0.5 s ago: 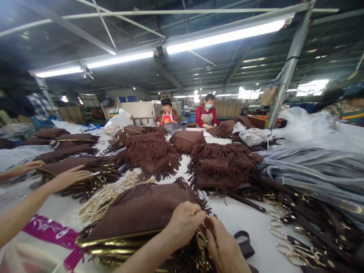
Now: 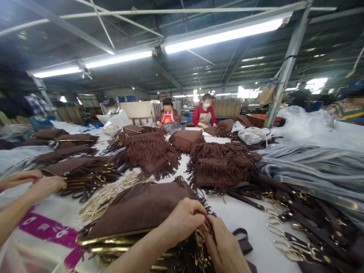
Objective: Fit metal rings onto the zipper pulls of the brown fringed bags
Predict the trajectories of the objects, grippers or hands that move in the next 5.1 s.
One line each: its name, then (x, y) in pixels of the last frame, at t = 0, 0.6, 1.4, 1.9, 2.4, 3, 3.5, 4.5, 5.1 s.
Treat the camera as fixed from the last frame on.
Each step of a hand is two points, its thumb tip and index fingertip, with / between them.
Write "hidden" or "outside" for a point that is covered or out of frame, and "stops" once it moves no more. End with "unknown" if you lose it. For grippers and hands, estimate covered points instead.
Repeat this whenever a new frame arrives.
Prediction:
left hand: (203, 219)/(208, 223) (203, 221)/(211, 218) (192, 219)/(194, 215) (189, 215)/(192, 219) (189, 215)/(192, 217) (193, 222)/(199, 212) (193, 219)/(198, 221) (191, 215)/(193, 221) (190, 216)/(190, 222)
right hand: (208, 228)/(202, 222) (205, 226)/(199, 217) (209, 219)/(206, 221) (201, 213)/(198, 212) (200, 209)/(196, 209) (207, 213)/(204, 207) (207, 218)/(204, 212) (197, 215)/(195, 216) (195, 214)/(196, 221)

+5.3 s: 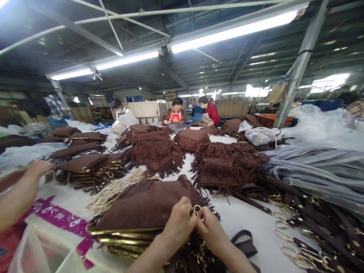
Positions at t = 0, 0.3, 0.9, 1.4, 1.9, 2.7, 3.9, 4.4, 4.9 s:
left hand: (193, 214)/(192, 219) (193, 214)/(193, 220) (193, 215)/(195, 221) (193, 217)/(194, 223) (193, 216)/(194, 222) (193, 216)/(194, 222) (192, 215)/(194, 221) (196, 206)/(196, 215) (198, 210)/(196, 216)

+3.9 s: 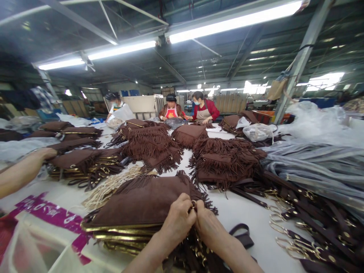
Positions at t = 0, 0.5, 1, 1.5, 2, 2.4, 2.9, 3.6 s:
left hand: (191, 210)/(193, 216) (195, 202)/(195, 210) (196, 205)/(195, 211) (193, 211)/(195, 212) (193, 214)/(195, 214) (192, 212)/(195, 214) (190, 210)/(193, 212) (189, 209)/(193, 210)

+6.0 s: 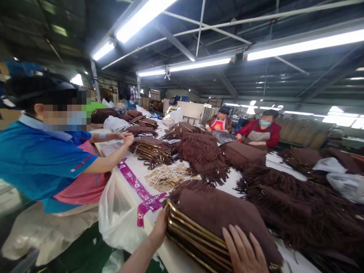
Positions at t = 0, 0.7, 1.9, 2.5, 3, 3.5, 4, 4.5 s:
stack of brown fringed bags with gold zippers: (219, 226) (245, 245) (253, 236) (249, 239) (248, 236) stops
left hand: (169, 204)/(179, 206) outside outside outside outside outside outside (253, 262)/outside
right hand: (240, 260)/(227, 234) (298, 271)/(280, 239) outside/(268, 269) outside outside outside unknown

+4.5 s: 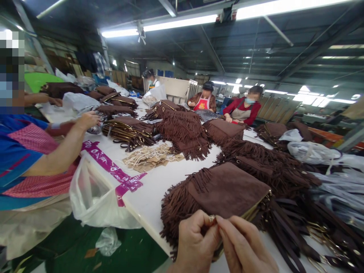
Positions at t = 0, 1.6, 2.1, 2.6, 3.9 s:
left hand: (219, 221)/(213, 235) (212, 222)/(212, 237) (212, 222)/(217, 237) (214, 227)/(218, 241) (216, 226)/(212, 238)

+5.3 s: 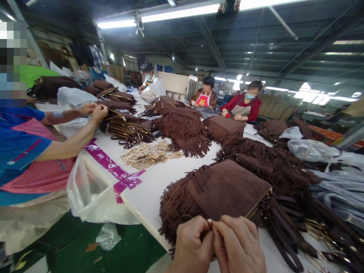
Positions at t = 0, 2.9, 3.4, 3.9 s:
stack of brown fringed bags with gold zippers: (218, 196) (223, 202) (222, 201) (220, 201)
left hand: (210, 227)/(208, 243) (235, 261)/(218, 241) (229, 268)/(218, 247) (195, 259)/(204, 243)

